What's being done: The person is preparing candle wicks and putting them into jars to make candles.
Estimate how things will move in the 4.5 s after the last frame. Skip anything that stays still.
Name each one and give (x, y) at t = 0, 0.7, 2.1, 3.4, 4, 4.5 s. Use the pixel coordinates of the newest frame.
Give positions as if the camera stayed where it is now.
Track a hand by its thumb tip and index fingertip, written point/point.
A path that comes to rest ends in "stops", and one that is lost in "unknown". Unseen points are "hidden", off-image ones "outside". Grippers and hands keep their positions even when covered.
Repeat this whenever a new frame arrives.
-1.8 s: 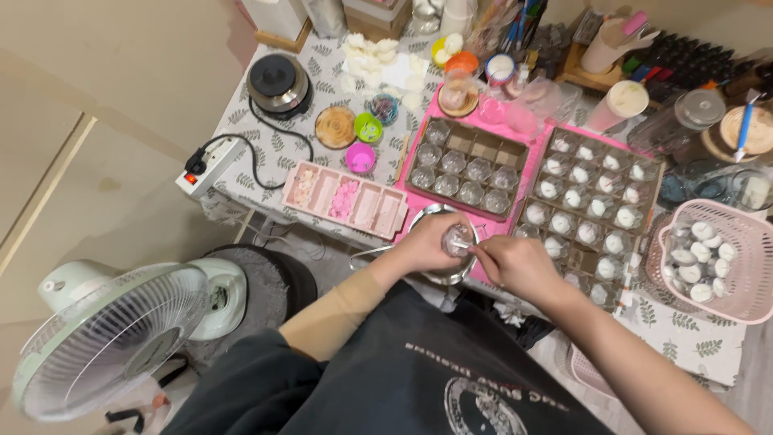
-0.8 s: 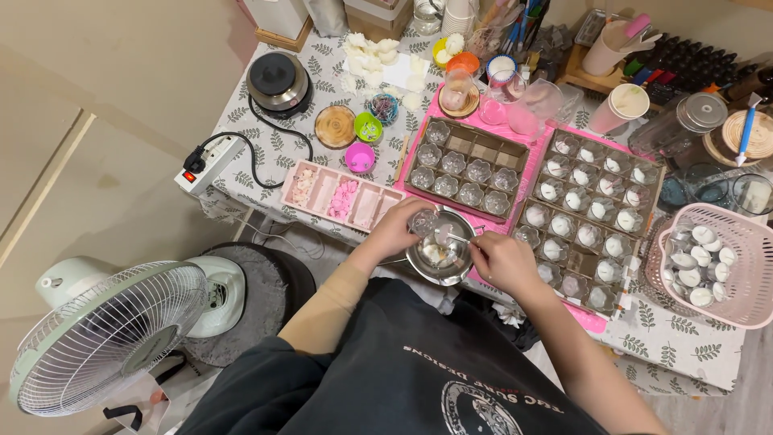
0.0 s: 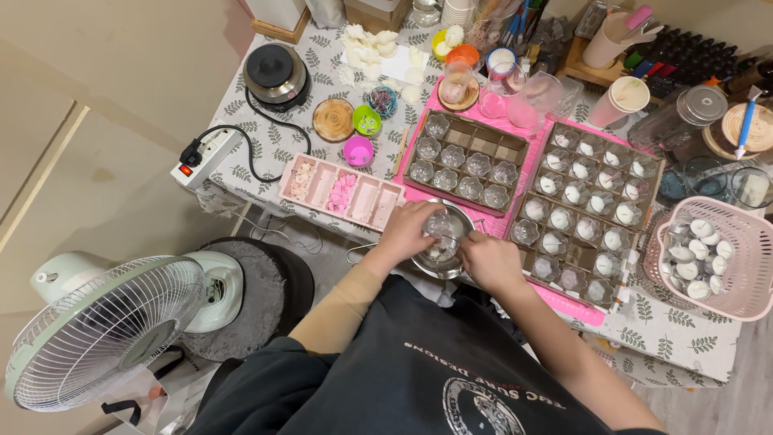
thin metal spatula: (457, 240) (450, 247) (477, 254) (588, 270) (602, 278) (615, 291)
clear hexagonal candle cup: (438, 226) (433, 223) (429, 225) (528, 250) stops
left hand: (437, 239)/(444, 210) (435, 239)/(438, 207) (439, 246)/(435, 212) (525, 270)/(542, 238) (542, 271)/(554, 241) (525, 258)/(533, 230)
right hand: (462, 252)/(469, 252) (464, 266)/(468, 262) (490, 263)/(487, 256) (599, 296)/(589, 299) (612, 305)/(601, 309) (623, 313)/(610, 317)

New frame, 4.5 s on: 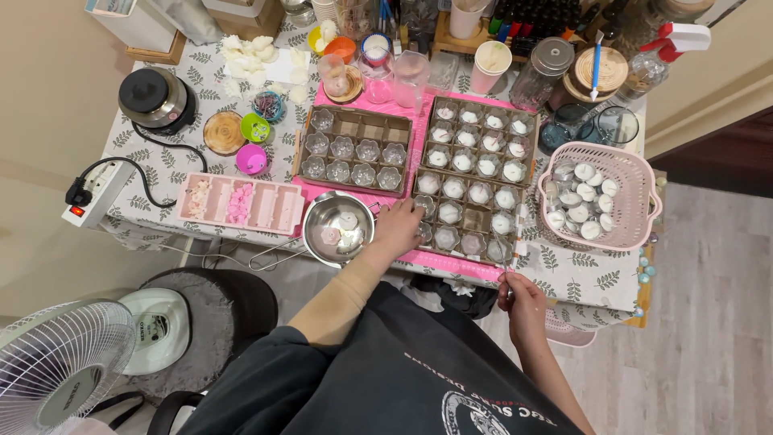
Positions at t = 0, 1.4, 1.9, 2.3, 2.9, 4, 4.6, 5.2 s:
thin metal spatula: (502, 256) (500, 254) (498, 241) (497, 231) (495, 216) hidden hidden (372, 197)
clear hexagonal candle cup: (449, 213) (450, 202) hidden hidden hidden (451, 211) (373, 206) (335, 220)
left hand: (417, 242)/(420, 214) (457, 217)/(457, 214) (458, 216)/(457, 209) (455, 215)/(455, 211) (456, 223)/(459, 210) (456, 222)/(450, 215) (360, 204)/(355, 202) (332, 240)/(328, 202)
right hand: (511, 276)/(502, 281) (509, 275)/(499, 280) (513, 272)/(505, 280) (512, 242)/(494, 260) (494, 229)/(485, 251) (464, 204)/(456, 211) (387, 191)/(386, 197) (359, 203)/(359, 211)

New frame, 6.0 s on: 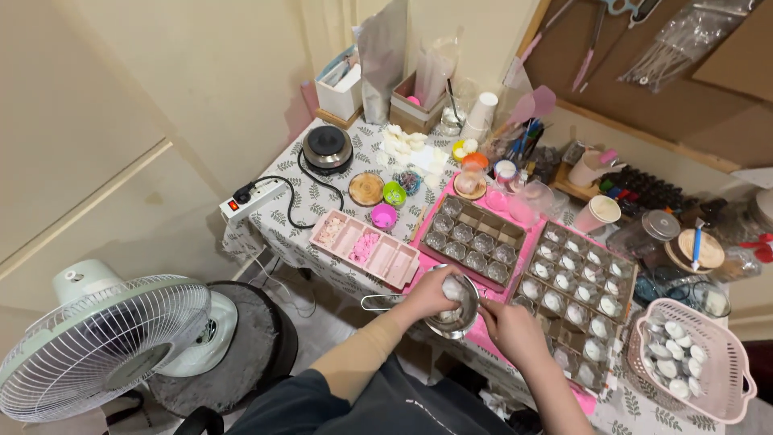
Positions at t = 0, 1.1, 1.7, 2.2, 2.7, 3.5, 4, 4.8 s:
thin metal spatula: (475, 303) (460, 305) (467, 298) (465, 302) (462, 308) (471, 289) (470, 299) (461, 289)
clear hexagonal candle cup: (452, 289) (455, 298) (458, 287) (450, 285) (434, 277) (444, 285) (452, 299) (446, 284)
left hand: (458, 306)/(457, 275) (462, 311)/(466, 293) (461, 301)/(467, 282) (449, 303)/(458, 281) (433, 290)/(438, 265) (445, 300)/(456, 276) (446, 311)/(468, 295) (441, 297)/(458, 280)
right hand: (480, 311)/(483, 310) (476, 318)/(480, 322) (474, 308)/(476, 310) (471, 310)/(471, 303) (474, 323)/(475, 319) (483, 300)/(485, 295) (483, 307)/(487, 311) (476, 298)/(472, 300)

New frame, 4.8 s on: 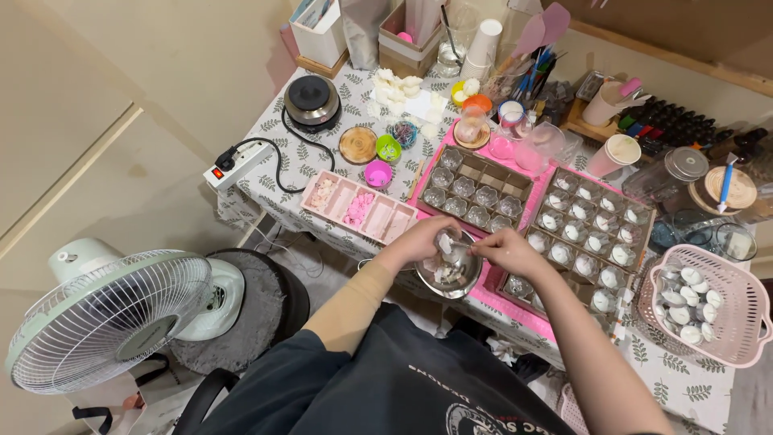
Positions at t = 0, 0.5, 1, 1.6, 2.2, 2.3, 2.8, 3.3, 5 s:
thin metal spatula: (461, 245) (461, 262) (460, 275) (467, 271) (461, 278) (460, 278) (464, 272) (498, 304) hidden
clear hexagonal candle cup: (446, 242) (428, 230) (430, 226) (434, 237) (429, 234) (429, 234) (436, 232) (543, 257) (557, 275)
left hand: (440, 255)/(458, 237) (435, 247)/(440, 222) (441, 246)/(435, 216) (443, 255)/(436, 223) (442, 251)/(430, 223) (443, 250)/(429, 223) (448, 248)/(436, 223) (536, 270)/(549, 239) (545, 283)/(544, 279)
right hand: (477, 254)/(473, 255) (471, 275)/(471, 269) (470, 282)/(469, 273) (473, 276)/(474, 272) (477, 280)/(469, 288) (475, 282)/(469, 292) (481, 283)/(479, 285) (512, 318)/(504, 321) unknown

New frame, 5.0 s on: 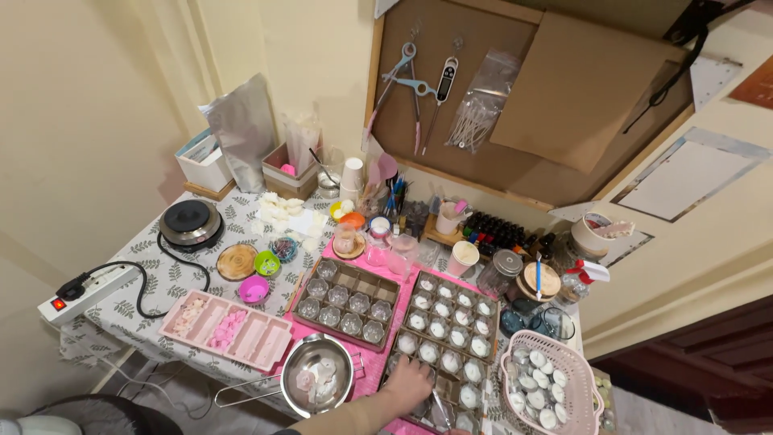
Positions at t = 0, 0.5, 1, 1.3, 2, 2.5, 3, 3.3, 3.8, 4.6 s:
thin metal spatula: hidden hidden (454, 408) (456, 409) (459, 410) (403, 347) (363, 327) (360, 323) (323, 362) (322, 362)
clear hexagonal candle cup: hidden hidden hidden hidden (419, 405) (379, 349) (340, 340) (320, 341) (307, 353) (313, 360)
left hand: (419, 387)/(419, 382) (420, 391)/(417, 389) (417, 389)/(417, 383) (416, 388)/(417, 382) (413, 395)/(409, 394) (373, 353)/(366, 357) (342, 361)/(343, 327) (336, 363)/(334, 328) (318, 367)/(320, 341) (319, 371)/(323, 354)

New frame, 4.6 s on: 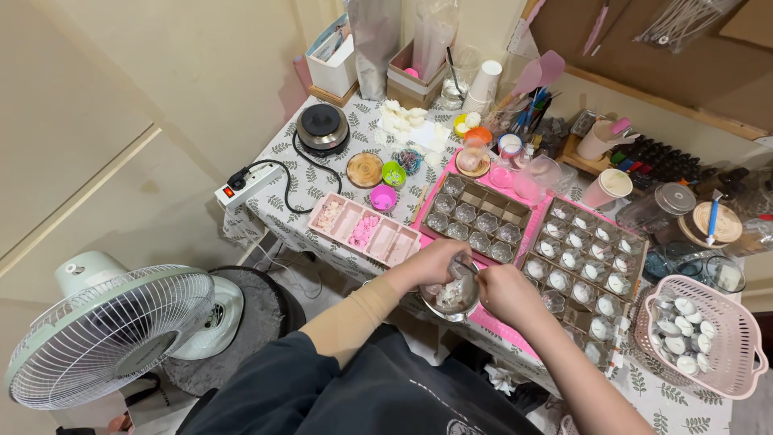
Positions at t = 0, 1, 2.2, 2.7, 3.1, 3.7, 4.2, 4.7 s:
thin metal spatula: (469, 268) (472, 264) (476, 269) (463, 269) (473, 277) (503, 297) hidden hidden
clear hexagonal candle cup: (460, 265) (462, 258) (464, 264) (451, 259) (452, 267) (482, 282) (526, 306) (516, 295)
left hand: (461, 276)/(466, 261) (466, 268)/(469, 250) (465, 278)/(475, 262) (454, 274)/(458, 255) (464, 289)/(466, 268) (497, 286)/(497, 281) (539, 308)/(537, 304) (529, 297)/(529, 293)
right hand: (478, 282)/(479, 285) (483, 276)/(493, 283) (490, 280)/(491, 279) (467, 276)/(469, 272) (482, 278)/(482, 268) (572, 293)/(544, 283) (569, 357)/(582, 343) (572, 350)/(578, 350)

